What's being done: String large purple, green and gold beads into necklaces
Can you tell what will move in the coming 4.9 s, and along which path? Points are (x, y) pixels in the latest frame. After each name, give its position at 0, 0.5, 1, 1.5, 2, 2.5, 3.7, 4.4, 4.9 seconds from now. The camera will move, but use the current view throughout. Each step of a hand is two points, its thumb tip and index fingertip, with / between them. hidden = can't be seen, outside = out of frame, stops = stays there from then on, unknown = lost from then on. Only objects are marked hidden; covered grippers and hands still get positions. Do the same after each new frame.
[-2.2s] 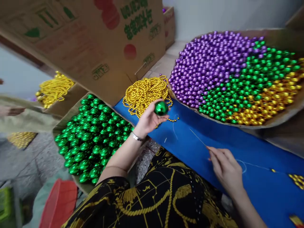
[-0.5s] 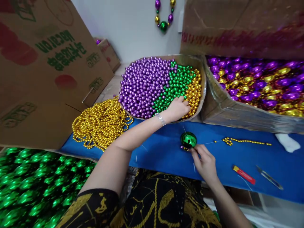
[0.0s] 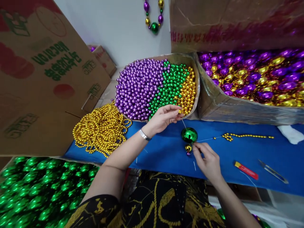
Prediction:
long beading needle: (184, 125) (180, 128) (182, 136) (197, 128) (197, 125) (193, 127) (185, 134) (180, 127) (185, 126)
large green oval bead: (189, 135) (185, 136) (182, 137) (192, 148) stops
small gold bead: (180, 111) (176, 118) (179, 129) hidden hidden hidden hidden hidden hidden
purple oval bead: hidden hidden hidden hidden hidden (179, 110) (175, 123) (184, 133) (191, 134)
left hand: (180, 111)/(181, 109) (175, 118)/(174, 117) (180, 129)/(178, 127) (205, 115)/(205, 119) (234, 95)/(238, 90) (184, 112)/(183, 104) (180, 131)/(176, 119) (176, 129)/(178, 119) (160, 95)/(162, 94)
right hand: (194, 148)/(191, 146) (191, 148)/(188, 146) (188, 146)/(187, 145) (196, 136)/(190, 133) (202, 138)/(195, 134) (199, 143)/(194, 137) (192, 143)/(187, 139) (190, 143)/(186, 140) (194, 143)/(191, 139)

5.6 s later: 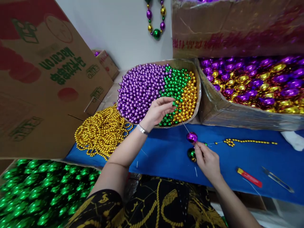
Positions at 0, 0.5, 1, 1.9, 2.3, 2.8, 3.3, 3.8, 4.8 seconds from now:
long beading needle: (187, 129) (183, 129) (184, 131) (216, 128) (212, 124) (185, 126) (189, 135) (185, 132) (186, 136)
purple oval bead: (192, 137) (190, 138) (191, 140) (221, 138) (218, 138) (194, 140) (192, 140) (191, 141) (189, 141)
small green bead: (174, 104) (176, 119) (177, 119) (219, 133) (217, 131) (189, 133) (187, 134) (186, 136) (186, 137)
gold oval bead: hidden hidden hidden hidden (218, 91) (178, 115) (181, 125) (178, 126) (182, 129)
left hand: (172, 104)/(174, 101) (175, 119)/(173, 116) (181, 124)/(176, 117) (242, 78)/(254, 76) (228, 90)/(230, 82) (178, 115)/(181, 109) (183, 130)/(184, 120) (180, 129)/(179, 121) (162, 101)/(165, 100)
right hand: (196, 147)/(192, 144) (194, 148)/(191, 144) (196, 148)/(192, 145) (216, 146)/(211, 148) (214, 148)/(210, 146) (198, 149)/(194, 146) (197, 148)/(193, 145) (197, 149)/(194, 146) (194, 148)/(192, 147)

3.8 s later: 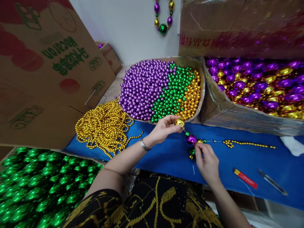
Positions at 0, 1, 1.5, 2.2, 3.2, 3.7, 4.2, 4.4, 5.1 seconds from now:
long beading needle: (185, 131) (187, 135) (182, 133) (178, 140) hidden hidden (229, 125) (212, 124) (182, 133)
gold bead strand with thread: (247, 144) (247, 144) (247, 144) (247, 144) (237, 143) (232, 143) stops
purple oval bead: (191, 140) (190, 140) (186, 138) (181, 144) (184, 136) (167, 135) stops
small green bead: (187, 134) (187, 135) (183, 132) (178, 139) hidden hidden (162, 136) stops
gold oval bead: (180, 124) (182, 128) (177, 126) (173, 134) hidden hidden (162, 141) stops
small purple bead: hidden hidden (170, 115) (170, 129) (167, 141) (166, 145) stops
left hand: (182, 127)/(181, 119) (164, 99)/(168, 98) (170, 114)/(171, 112) (171, 130)/(171, 127) (187, 139)/(191, 135) (160, 152)/(165, 144) (90, 145)/(86, 146) (86, 175)/(75, 176) (78, 162)/(73, 158)
right hand: (196, 148)/(194, 145) (193, 147)/(192, 146) (191, 147)/(190, 146) (185, 149)/(186, 145) unknown

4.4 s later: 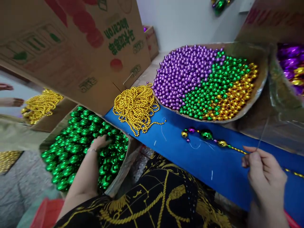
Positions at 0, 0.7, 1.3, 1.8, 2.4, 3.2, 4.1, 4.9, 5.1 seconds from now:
long beading needle: (263, 133) (214, 132) (196, 135) (197, 139) (199, 144) (221, 133) (217, 132) (233, 152) (264, 147)
large green oval bead: hidden (106, 126) (177, 120) (180, 125) (190, 135) (220, 147) (215, 144) (213, 149) (216, 151)
left hand: (115, 139)/(108, 137) (113, 127)/(109, 123) (175, 117)/(181, 110) (183, 130)/(185, 117) (194, 143)/(196, 126) (227, 117)/(229, 120) (220, 115)/(220, 116) (251, 148)/(249, 149) outside
right hand: (251, 154)/(245, 148) (216, 151)/(210, 145) (207, 155)/(203, 149) (208, 153)/(204, 147) (203, 150)/(199, 145) (224, 158)/(220, 162) (225, 159)/(219, 157) (231, 158)/(231, 146) (244, 157)/(234, 150)

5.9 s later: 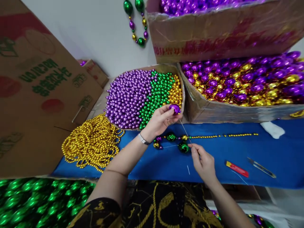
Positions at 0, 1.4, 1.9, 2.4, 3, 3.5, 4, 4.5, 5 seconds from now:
long beading needle: (185, 132) (179, 138) (176, 138) (176, 139) (179, 141) (179, 130) (177, 130) (182, 132) (192, 128)
purple oval bead: (174, 110) (167, 128) (163, 129) (163, 129) (167, 133) (185, 139) (184, 138) (187, 139) (199, 139)
small green bead: hidden hidden hidden hidden hidden hidden (166, 121) (178, 125) (195, 135)
left hand: (175, 108)/(176, 108) (169, 130)/(170, 122) (165, 132)/(167, 123) (165, 133)/(166, 124) (170, 141)/(171, 129) (167, 118)/(169, 120) (166, 119)/(168, 117) (180, 126)/(182, 119) (207, 98)/(206, 95)
right hand: (193, 149)/(188, 146) (185, 147)/(181, 145) (183, 148)/(178, 146) (182, 148)/(178, 146) (184, 148)/(179, 146) (189, 147)/(186, 145) (187, 147)/(184, 145) (191, 146)/(187, 144) (204, 146)/(198, 146)

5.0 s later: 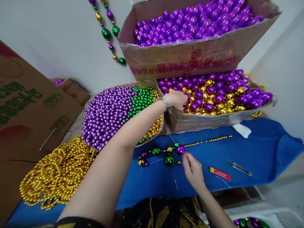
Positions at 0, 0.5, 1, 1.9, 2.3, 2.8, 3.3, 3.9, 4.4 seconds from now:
long beading needle: (173, 140) (174, 136) (161, 142) (162, 150) (164, 152) (165, 151) (157, 151) stops
purple oval bead: (180, 150) (181, 150) (170, 154) (165, 154) (166, 157) (167, 156) (161, 156) stops
small green bead: (177, 146) (178, 144) (165, 148) (161, 148) (164, 152) (165, 150) (157, 151) stops
gold oval bead: hidden (165, 119) (147, 134) (150, 145) (153, 148) (162, 143) (153, 144) (152, 146) (152, 147)
small purple bead: hidden hidden hidden hidden hidden hidden (134, 134) (139, 140) (139, 141)
left hand: (183, 110)/(182, 107) (163, 115)/(167, 111) (144, 132)/(149, 127) (145, 142)/(153, 137) (149, 147)/(157, 139) (124, 122)/(128, 122) (132, 133)/(137, 130) (139, 141)/(142, 136) (138, 142)/(143, 137)
right hand: (185, 156)/(180, 157) (183, 158)/(180, 157) (174, 162)/(171, 159) (170, 161)/(168, 157) (166, 162)/(166, 160) (166, 162)/(167, 160) (163, 163)/(164, 163) (165, 164)/(164, 163) (166, 164)/(165, 163)

